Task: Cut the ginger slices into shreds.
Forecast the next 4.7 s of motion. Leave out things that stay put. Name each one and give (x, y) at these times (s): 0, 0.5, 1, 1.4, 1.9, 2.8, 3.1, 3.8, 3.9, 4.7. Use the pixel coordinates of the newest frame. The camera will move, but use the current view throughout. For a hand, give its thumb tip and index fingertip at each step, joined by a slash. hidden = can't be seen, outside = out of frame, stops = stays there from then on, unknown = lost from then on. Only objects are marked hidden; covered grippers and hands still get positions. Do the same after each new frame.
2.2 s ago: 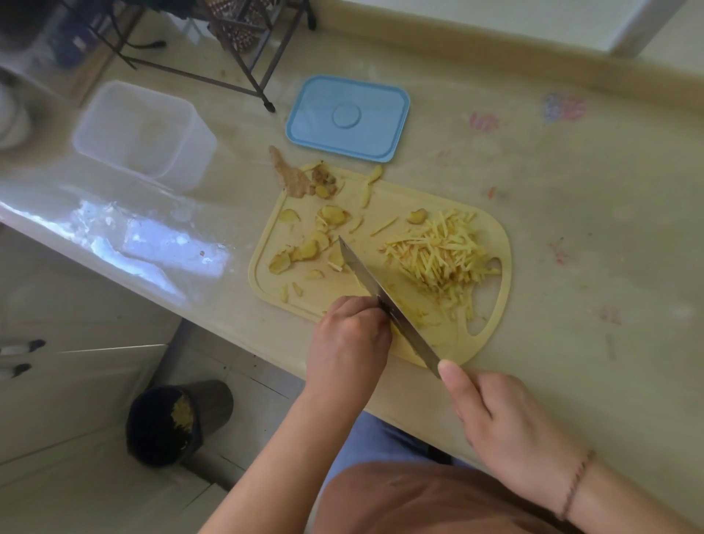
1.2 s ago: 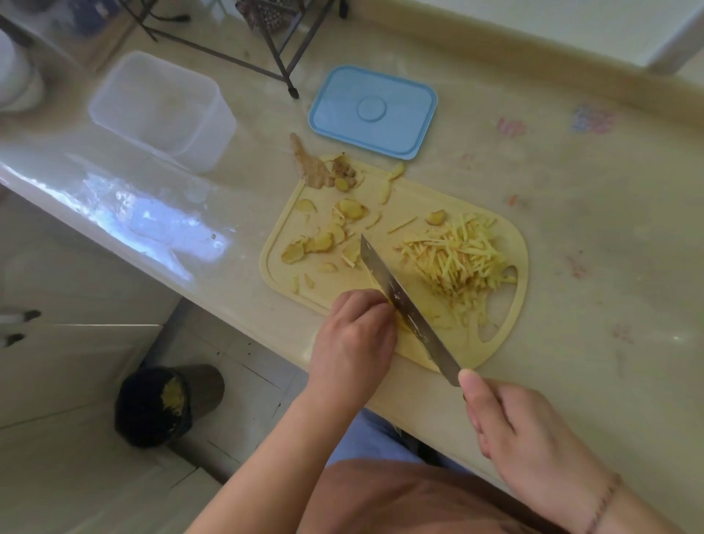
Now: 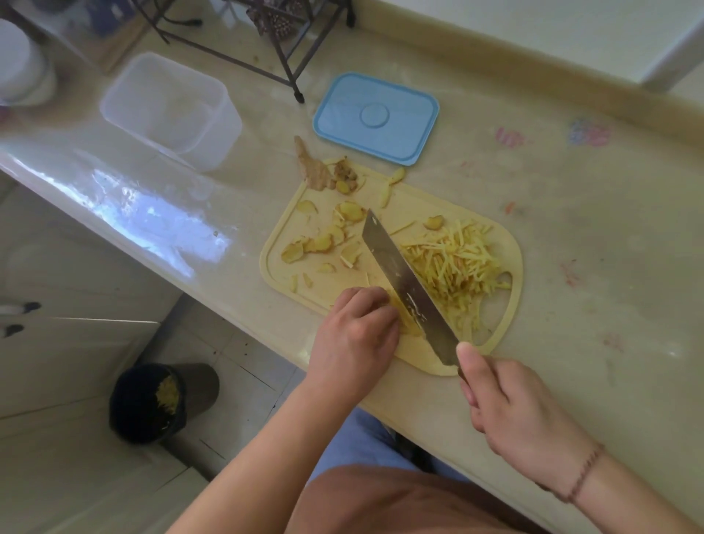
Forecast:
cleaver with wooden handle: (420, 302) (411, 320) (420, 324) (418, 333) (425, 324) (405, 286) (415, 311) (399, 332) (397, 333) (387, 336)
stack of ginger slices: (403, 316) (404, 329) (400, 321) (402, 332) (398, 320) (408, 317) (408, 325) (386, 337) stops
left hand: (392, 316)/(393, 314) (391, 315)/(395, 317) (387, 314)/(387, 313) (389, 316)/(392, 311) (381, 316)/(384, 308) (395, 317)/(395, 302) (394, 315)/(395, 307) (374, 318)/(374, 317) (375, 317)/(376, 317) (372, 326)/(375, 326)
right hand: (461, 342)/(481, 402) (459, 373)/(476, 431) (470, 379)/(492, 433) (468, 383)/(485, 444) (469, 378)/(487, 433) (446, 328)/(464, 387) (464, 359)/(482, 418) (442, 379)/(461, 440) (443, 388)/(459, 442) (431, 391)/(448, 446)

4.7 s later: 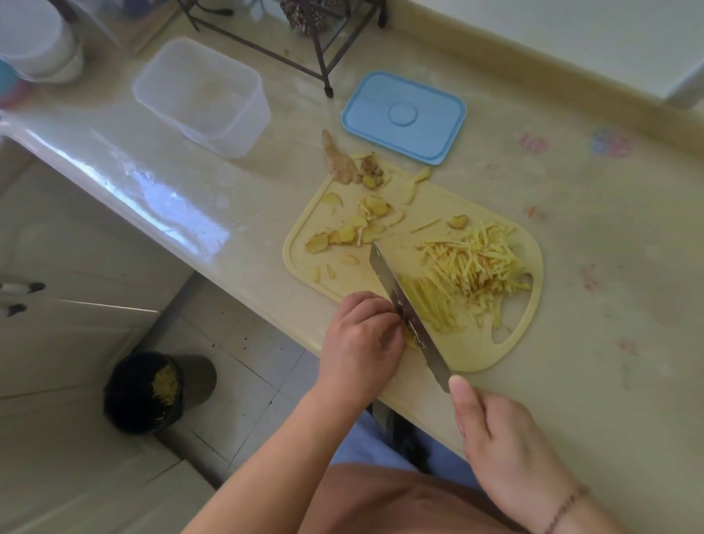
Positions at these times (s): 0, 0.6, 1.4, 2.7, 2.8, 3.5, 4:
cleaver with wooden handle: (416, 327) (444, 356) (468, 292) (458, 303) (457, 301) (468, 301) (464, 300)
stack of ginger slices: (409, 334) (429, 302) hidden hidden hidden hidden hidden
left hand: (393, 320)/(397, 319) (374, 310)/(377, 312) (359, 203)/(368, 190) (330, 238)/(331, 229) (339, 242)/(336, 238) (393, 280)/(392, 278) (370, 299)/(366, 299)
right hand: (463, 380)/(472, 437) (496, 398)/(518, 456) (499, 333)/(509, 402) (476, 353)/(465, 412) (475, 349)/(466, 409) (485, 351)/(481, 409) (490, 353)/(483, 409)

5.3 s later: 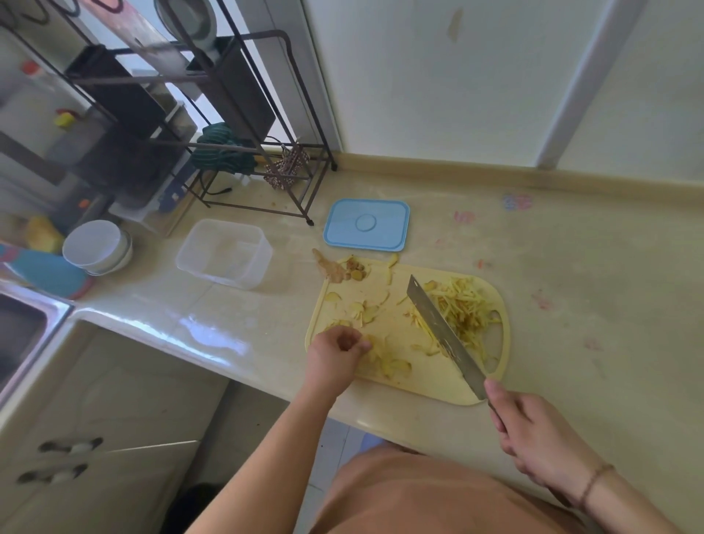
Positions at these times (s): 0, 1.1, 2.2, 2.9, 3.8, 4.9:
cleaver with wooden handle: (453, 347) (453, 348) (455, 349) (450, 351) (478, 330) (504, 321)
left hand: (368, 340)/(361, 341) (385, 359)/(381, 352) (392, 352)/(393, 345) (383, 349)/(386, 353) (444, 337)/(447, 349) (496, 337)/(455, 320)
right hand: (485, 380)/(506, 425) (489, 380)/(508, 424) (492, 381)/(512, 426) (487, 382)/(504, 428) (518, 355)/(518, 415) (550, 348)/(555, 411)

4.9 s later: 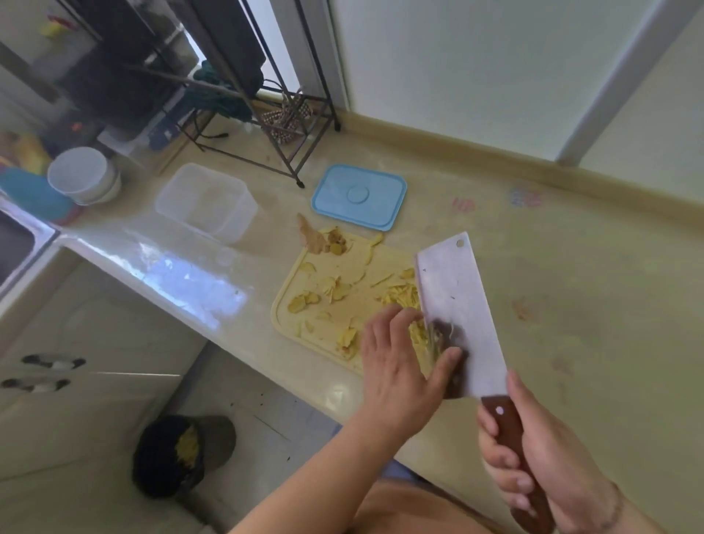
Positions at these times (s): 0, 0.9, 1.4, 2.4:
cleaver with wooden handle: (464, 328) (430, 345) (421, 338) (370, 345)
left hand: (453, 344)/(418, 317) (440, 346)/(418, 339) (312, 280)/(315, 268) (344, 339)/(344, 333)
right hand: (504, 367)/(491, 433) (449, 389)/(485, 412) (466, 375)/(487, 423) (397, 378)/(404, 423)

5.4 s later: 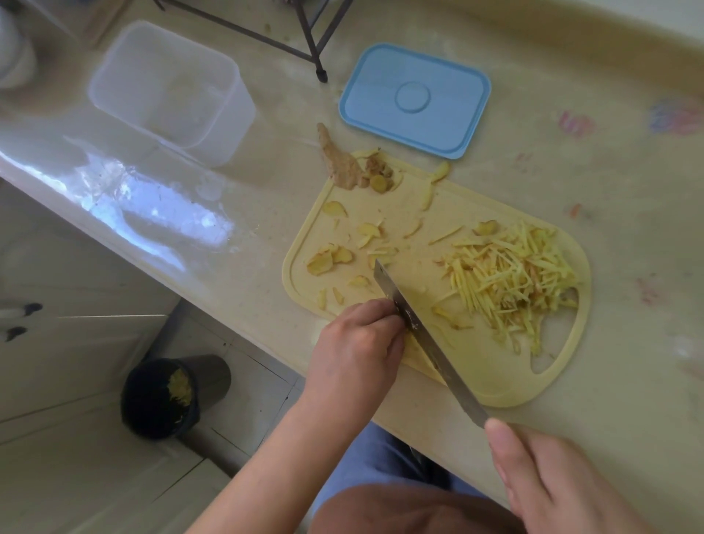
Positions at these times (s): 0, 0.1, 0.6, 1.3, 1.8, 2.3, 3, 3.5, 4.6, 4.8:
cleaver with wooden handle: (438, 357) (433, 352) (433, 356) (429, 352) (428, 359) (422, 360) (485, 363) (502, 374) (503, 352) (497, 354)
stack of ginger slices: (410, 342) (409, 342) (409, 345) (403, 343) (404, 341) (400, 344) (417, 322) hidden hidden hidden
small bunch of ginger slices: (327, 260) (327, 260) (327, 260) (327, 260) (327, 260) (327, 260) (327, 260) hidden (339, 256) (341, 257)
left hand: (397, 324)/(403, 324) (394, 325)/(403, 324) (396, 328)/(403, 328) (392, 328)/(398, 330) (384, 330)/(390, 334) (381, 336)/(390, 334) (358, 339)/(375, 332) (339, 270)/(344, 257) (340, 254)/(345, 246) (340, 256)/(346, 245)
right hand: (386, 381)/(390, 409) (464, 432)/(498, 474) (498, 390)/(505, 459) (503, 420)/(495, 452) (502, 438)/(515, 475) (493, 438)/(512, 474) (572, 445)/(559, 481) (579, 434)/(588, 497) (602, 439)/(560, 451) (591, 442)/(556, 440)

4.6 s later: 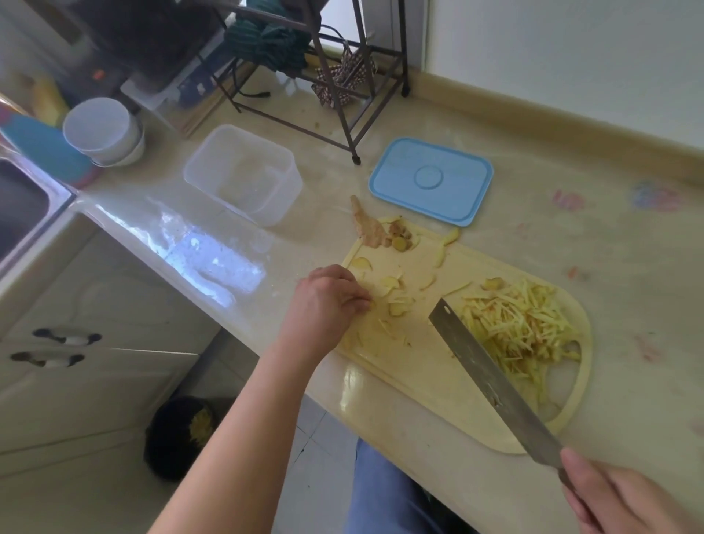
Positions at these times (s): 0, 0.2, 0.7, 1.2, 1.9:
cleaver with wooden handle: (502, 391) (499, 395) (499, 401) (497, 407) (498, 415)
small bunch of ginger slices: (363, 303) (365, 304) (388, 281) (388, 282) (402, 305)
left hand: (364, 301)/(368, 295) (364, 303)/(369, 294) (391, 281)/(396, 268) (385, 279)/(384, 269) (402, 308)/(399, 301)
right hand: (576, 461)/(562, 493) (575, 471)/(560, 486) (592, 458)/(563, 466) (604, 497)/(561, 497) (574, 485)/(551, 477)

